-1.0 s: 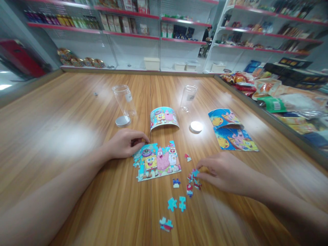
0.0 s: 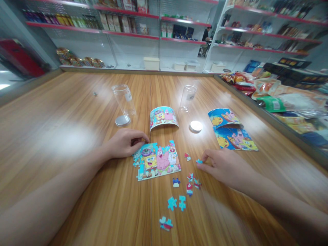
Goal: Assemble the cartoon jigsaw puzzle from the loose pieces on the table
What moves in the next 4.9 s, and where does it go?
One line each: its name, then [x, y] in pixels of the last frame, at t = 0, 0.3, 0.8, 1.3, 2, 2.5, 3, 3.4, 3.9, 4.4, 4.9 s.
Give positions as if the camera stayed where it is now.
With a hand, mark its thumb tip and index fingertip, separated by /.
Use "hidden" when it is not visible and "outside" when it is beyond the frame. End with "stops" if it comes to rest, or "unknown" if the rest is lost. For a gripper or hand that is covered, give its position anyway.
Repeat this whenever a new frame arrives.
turquoise puzzle piece with pink marking: [199, 162] [199, 162] [191, 154] [169, 141] [168, 143] stops
left hand: [143, 144]/[147, 143] [146, 147]/[149, 144] [158, 173]/[168, 158] [158, 175]/[169, 158] [158, 175]/[170, 158] [158, 174]/[170, 158] [158, 174]/[170, 157] [158, 175]/[170, 157] [157, 174]/[171, 157] [155, 157]/[165, 147] [147, 144]/[154, 143]
right hand: [200, 163]/[206, 162] [202, 163]/[204, 161] [191, 152]/[192, 152] [171, 140]/[172, 139] [171, 143]/[170, 142] [171, 143]/[172, 143] [177, 142]/[172, 143] [177, 143]/[172, 146] [176, 143]/[173, 147] [176, 144]/[173, 147] [177, 144]/[170, 144]

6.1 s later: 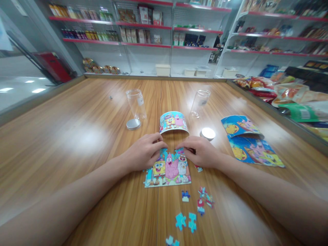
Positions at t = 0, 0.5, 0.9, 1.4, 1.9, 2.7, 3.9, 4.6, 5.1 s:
right hand: [186, 150]/[177, 149] [185, 150]/[178, 149] [185, 150]/[177, 149] [185, 150]/[177, 149] [184, 150]/[176, 148] [185, 150]/[176, 149] [185, 150]/[180, 148] [184, 151]/[177, 147] [189, 159]/[191, 155]

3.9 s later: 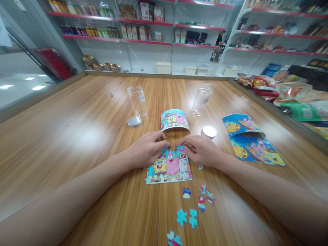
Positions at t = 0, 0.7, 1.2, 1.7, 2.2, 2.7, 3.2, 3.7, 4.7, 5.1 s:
turquoise edge puzzle piece: [193, 218] [193, 218] [193, 218] [193, 218] [191, 218] [178, 154] [176, 148] [176, 150] [176, 149] hidden
left hand: [160, 149]/[170, 146] [160, 148]/[170, 146] [160, 148]/[170, 146] [159, 148]/[170, 146] [160, 148]/[170, 146] [160, 148]/[170, 146] [161, 148]/[171, 146] [170, 156]/[171, 147] [169, 155]/[170, 147] [166, 150]/[170, 146]
right hand: [186, 148]/[181, 145] [185, 149]/[178, 145] [190, 157]/[192, 153] [195, 203]/[191, 201] [199, 221]/[200, 211] [180, 157]/[176, 158] [180, 145]/[176, 146] [181, 145]/[173, 147] [188, 146]/[177, 144] [184, 149]/[175, 148]

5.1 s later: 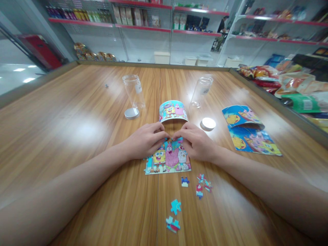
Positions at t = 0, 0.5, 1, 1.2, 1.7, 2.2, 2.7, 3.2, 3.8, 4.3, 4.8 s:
turquoise star-shaped puzzle piece: [176, 206] [176, 206] [175, 207] [174, 208] [166, 175] [173, 136] [170, 139] stops

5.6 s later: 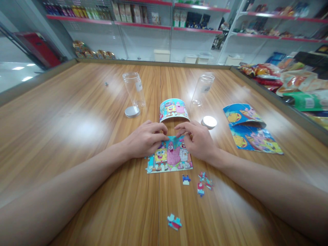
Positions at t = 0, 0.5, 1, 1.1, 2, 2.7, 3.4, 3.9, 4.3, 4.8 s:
partly assembled SpongeBob jigsaw puzzle: [170, 154] [170, 154] [173, 152] [176, 148] [181, 148] stops
small red and white puzzle piece: [199, 156] [199, 156] [199, 156] [199, 156] [204, 150] hidden hidden hidden hidden hidden
left hand: [161, 139]/[169, 140] [159, 138]/[165, 142] [159, 141]/[164, 144] [160, 142]/[166, 144] [162, 155]/[177, 149] [158, 135]/[163, 137] [157, 131]/[166, 129] [166, 145]/[171, 142] [165, 143]/[172, 139] [178, 214]/[177, 204]
right hand: [188, 135]/[176, 129] [190, 134]/[180, 134] [186, 147]/[181, 136] [190, 143]/[183, 133] [208, 154]/[214, 154] [182, 141]/[180, 142] [183, 140]/[180, 140] [183, 140]/[180, 140] [184, 144]/[175, 144] [185, 144]/[179, 148]

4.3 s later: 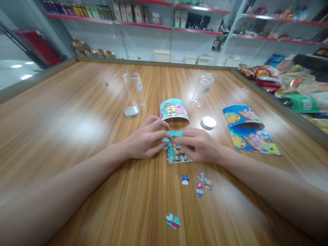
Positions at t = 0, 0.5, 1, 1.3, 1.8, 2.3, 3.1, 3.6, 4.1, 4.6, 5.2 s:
red, white and turquoise puzzle piece: [173, 221] [173, 221] [173, 221] [176, 221] [168, 193] [166, 180] [176, 163] [184, 162] hidden hidden hidden
left hand: [164, 143]/[171, 139] [177, 214]/[175, 204] [177, 173]/[179, 172] [174, 221]/[170, 206] [163, 186]/[165, 194] [161, 188]/[159, 174] [171, 163]/[168, 158] [176, 159]/[178, 151] [181, 162]/[174, 162] [170, 141]/[169, 140] [173, 142]/[171, 142]
right hand: [183, 144]/[175, 144] [184, 144]/[179, 148] [177, 148]/[175, 146] [177, 146]/[175, 143] [181, 141]/[176, 139] [188, 137]/[181, 135] [182, 141]/[180, 137] [182, 141]/[180, 137] [182, 141]/[180, 137] [183, 142]/[180, 137] [181, 142]/[178, 140]

